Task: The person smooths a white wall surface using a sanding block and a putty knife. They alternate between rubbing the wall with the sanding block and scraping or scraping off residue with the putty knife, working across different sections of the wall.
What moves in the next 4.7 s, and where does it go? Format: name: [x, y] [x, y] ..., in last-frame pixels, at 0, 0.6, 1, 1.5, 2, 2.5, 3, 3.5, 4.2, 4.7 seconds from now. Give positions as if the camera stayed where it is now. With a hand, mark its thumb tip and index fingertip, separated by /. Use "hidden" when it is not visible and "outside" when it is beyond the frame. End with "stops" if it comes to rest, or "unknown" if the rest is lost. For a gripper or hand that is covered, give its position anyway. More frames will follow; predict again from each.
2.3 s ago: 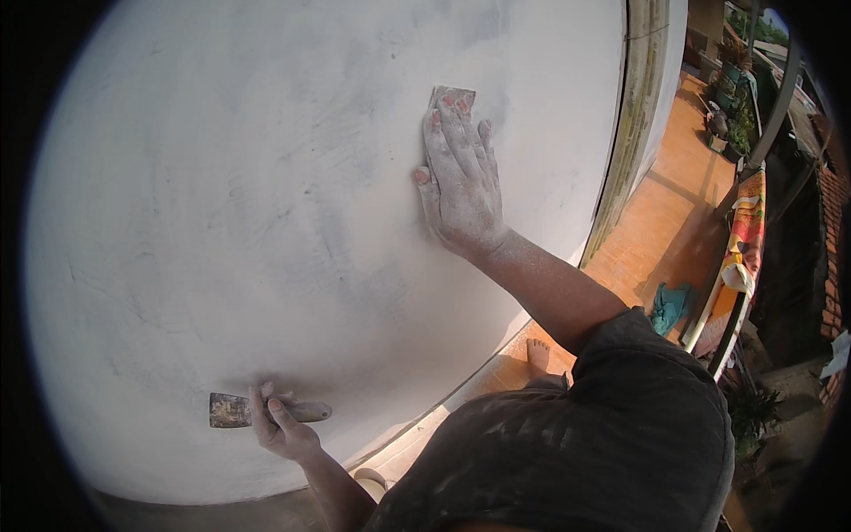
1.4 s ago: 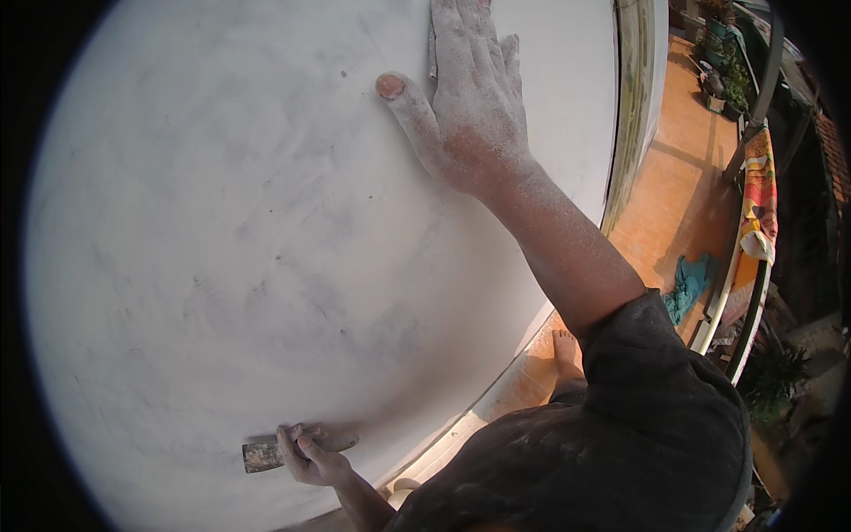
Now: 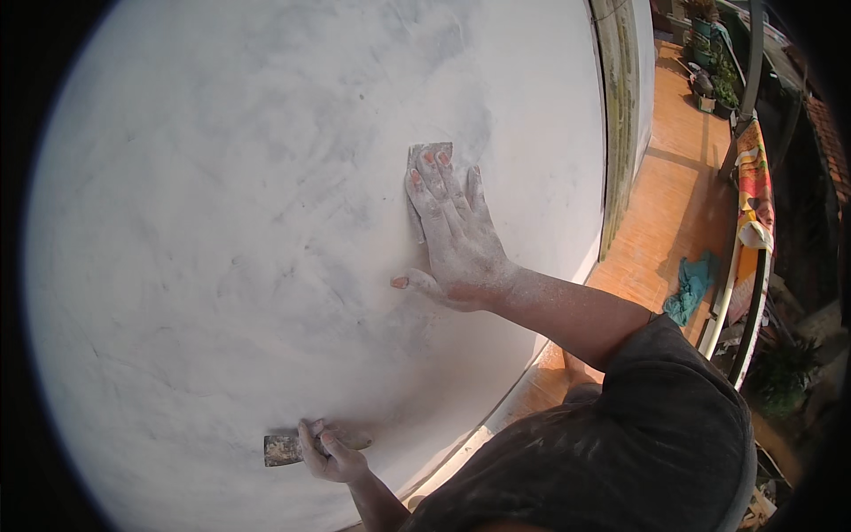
folded sandpaper sanding block: [429, 184] [444, 86] [459, 71] [466, 74] [464, 64] [468, 50] [441, 140] [475, 34] [470, 45] [445, 157]
putty knife: [311, 446] [315, 454] [305, 465] [299, 449] [302, 443] [305, 444] [309, 447] [311, 449] [285, 463] [283, 460]
left hand: [321, 434]/[298, 420] [324, 444]/[300, 430] [315, 458]/[287, 440] [318, 443]/[286, 420] [325, 437]/[294, 414] [329, 438]/[299, 416] [344, 441]/[310, 437] [336, 445]/[322, 427] [298, 461]/[272, 439] [295, 460]/[268, 440]
right hand: [384, 252]/[420, 143] [370, 207]/[428, 86] [387, 191]/[443, 75] [438, 131]/[452, 74] [474, 120]/[455, 79] [444, 90]/[458, 49] [419, 154]/[435, 99] [448, 88]/[465, 42] [433, 98]/[462, 49] [398, 172]/[449, 99]

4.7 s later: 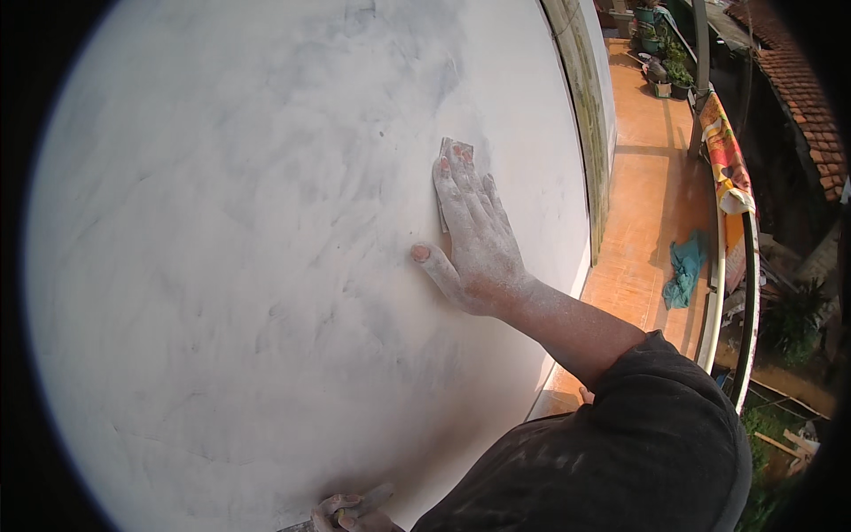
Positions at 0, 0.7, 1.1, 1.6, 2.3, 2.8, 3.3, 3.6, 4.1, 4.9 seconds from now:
folded sandpaper sanding block: [453, 182] [455, 172] [455, 196] [456, 96] [431, 161] [436, 107] [418, 262] [423, 176] [431, 318] [433, 324]
putty knife: [330, 516] [349, 504] [355, 497] [358, 498] [357, 498] [351, 505] [349, 510] [339, 516] [339, 521] [353, 521]
left hand: [342, 514]/[308, 498] [351, 513]/[342, 496] [349, 504]/[345, 488] [348, 500]/[345, 483] [348, 500]/[347, 485] [347, 504]/[349, 488] [347, 512]/[351, 498] [351, 514]/[351, 500] [346, 522]/[314, 499] [367, 525]/[348, 498]
right hand: [410, 202]/[448, 126] [410, 207]/[446, 121] [418, 210]/[445, 130] [416, 171]/[448, 99] [388, 245]/[422, 139] [375, 236]/[420, 128] [382, 310]/[399, 200] [371, 266]/[413, 151] [396, 353]/[414, 253] [394, 333]/[429, 251]

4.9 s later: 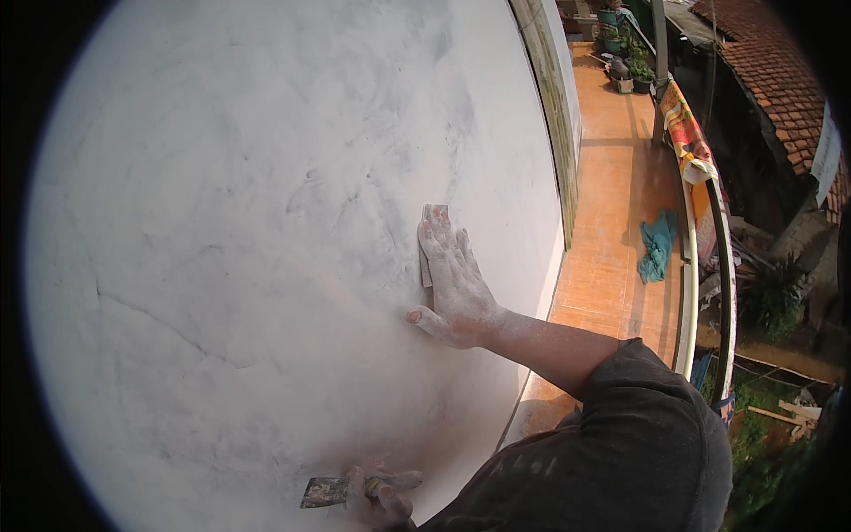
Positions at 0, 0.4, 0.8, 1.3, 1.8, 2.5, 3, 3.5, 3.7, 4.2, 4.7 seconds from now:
folded sandpaper sanding block: [435, 243] [438, 185] [435, 184] [447, 267] [494, 328] [465, 389] [450, 440] [506, 365] [513, 247] [552, 246] [422, 253]
putty knife: [360, 488] [366, 485] [373, 467] [409, 428] [456, 380] [471, 422] [477, 463] [534, 385] [537, 282] [525, 208] [504, 104]
left hand: [377, 489]/[352, 464] [391, 485]/[352, 462] [396, 466]/[360, 443] [436, 426]/[407, 400] [487, 375]/[462, 355] [471, 404]/[472, 412] [467, 458]/[467, 457] [525, 374]/[519, 373] [536, 262]/[520, 268] [569, 243]/[546, 265] [443, 243]/[415, 248]
right hand: [399, 256]/[429, 178] [394, 237]/[428, 148] [400, 245]/[418, 161] [469, 295]/[452, 283] [513, 320]/[494, 316] [521, 393]/[472, 381] [496, 350]/[443, 300] [551, 288]/[506, 281] [580, 261]/[549, 280] [553, 198]/[536, 208] [530, 121]/[510, 118]

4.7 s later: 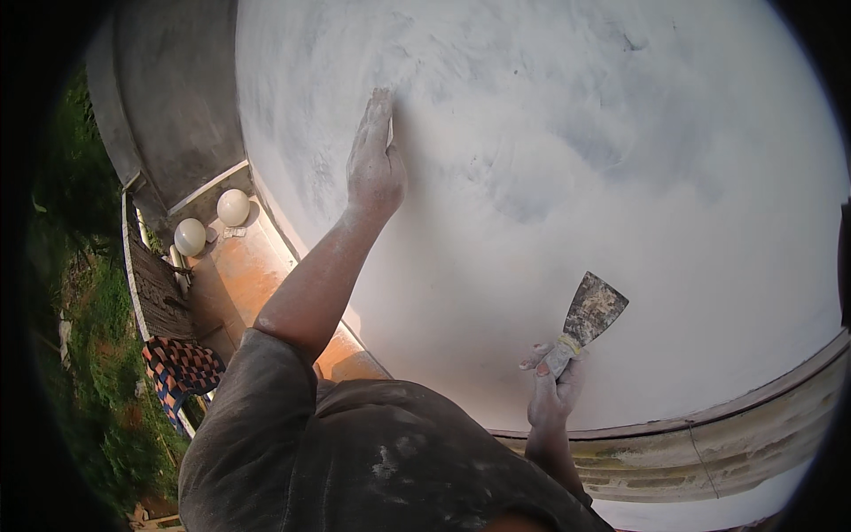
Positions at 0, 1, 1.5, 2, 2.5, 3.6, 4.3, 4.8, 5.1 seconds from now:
folded sandpaper sanding block: [384, 120] [454, 172] [425, 114] [453, 202] [418, 90] [430, 80] [427, 102] [432, 125] [412, 99]
putty knife: [574, 338] [603, 328] [595, 323] [592, 326] [579, 317] [537, 302] [558, 300] stops
left hand: [396, 151]/[388, 113] [461, 184]/[456, 137] [450, 163]/[438, 115] [461, 198]/[453, 149] [436, 143]/[425, 97] [453, 136]/[439, 88] [449, 143]/[434, 96] [449, 152]/[428, 110] [440, 149]/[422, 107]
right hand: [538, 362]/[554, 341] [562, 348]/[580, 323] [555, 346]/[575, 320] [553, 348]/[570, 322] [541, 340]/[559, 320] [524, 341]/[554, 323] [536, 339]/[563, 319] stops

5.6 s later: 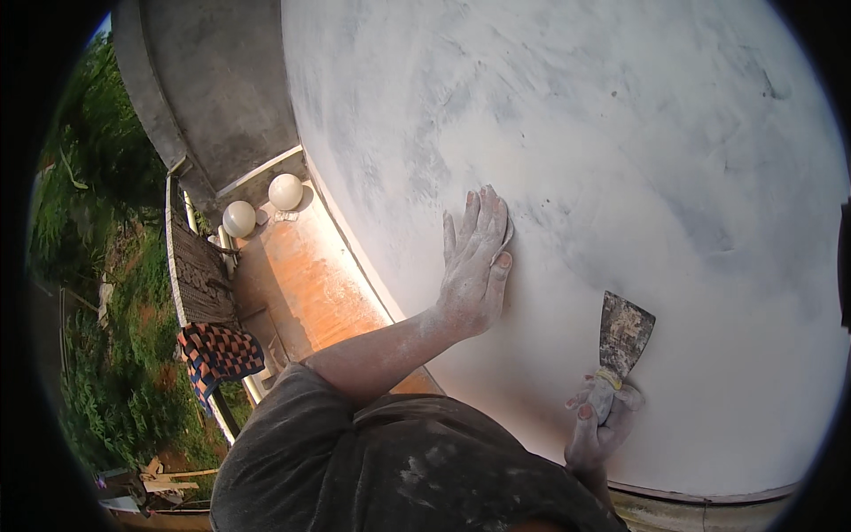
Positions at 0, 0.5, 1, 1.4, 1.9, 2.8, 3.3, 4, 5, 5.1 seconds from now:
folded sandpaper sanding block: [497, 226] [473, 121] [479, 217] [484, 195] [484, 122] [541, 236] [499, 81] [573, 57] outside [724, 44]
putty knife: [613, 368] [617, 368] [619, 373] [621, 373] [624, 368] [621, 370] [618, 368] [629, 367] [647, 379] [645, 378]
left hand: [503, 221]/[494, 168] [491, 178]/[476, 123] [487, 213]/[481, 163] [490, 202]/[484, 149] [498, 182]/[484, 126] [555, 231]/[539, 161] [535, 141]/[508, 75] [608, 262]/[638, 217] outside [695, 30]/outside
right hand: [586, 406]/[612, 381] [584, 406]/[614, 382] [587, 412]/[620, 385] [588, 409]/[622, 383] [589, 409]/[623, 381] [588, 409]/[622, 378] [590, 403]/[619, 376] [595, 403]/[623, 376] [609, 408]/[639, 386] [610, 404]/[637, 383]

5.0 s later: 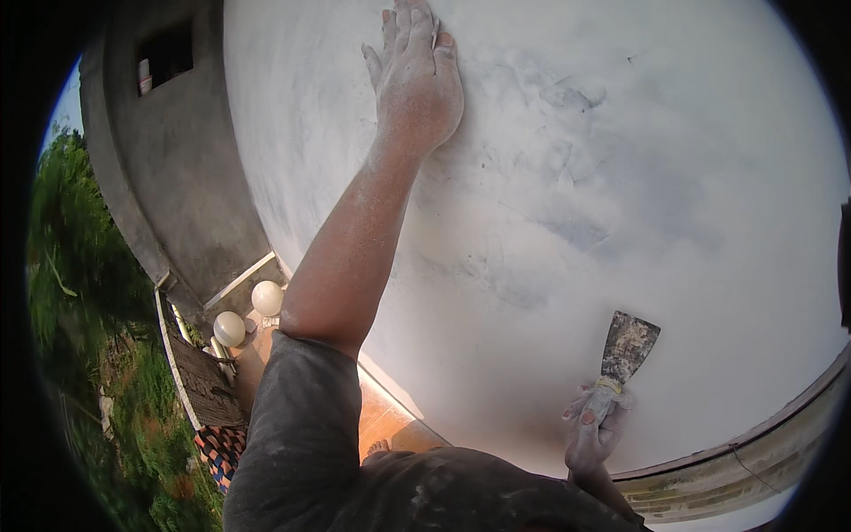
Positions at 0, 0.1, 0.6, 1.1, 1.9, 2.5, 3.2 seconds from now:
folded sandpaper sanding block: [423, 24] [566, 94] outside [407, 2] [674, 99] [691, 114] [628, 80]
putty knife: [613, 376] [611, 376] [614, 366] [598, 373] [615, 378] [602, 390] [583, 394]
left hand: [492, 77]/[479, 21] [540, 95]/[544, 36] [503, 21]/outside [455, 21]/outside [660, 107]/[689, 78] [672, 91]/[694, 69] [608, 81]/[647, 67]
right hand: [586, 411]/[609, 385] [586, 408]/[608, 383] [587, 406]/[610, 377] [570, 409]/[596, 387] [577, 410]/[601, 399] [563, 418]/[589, 408] [553, 419]/[576, 410]

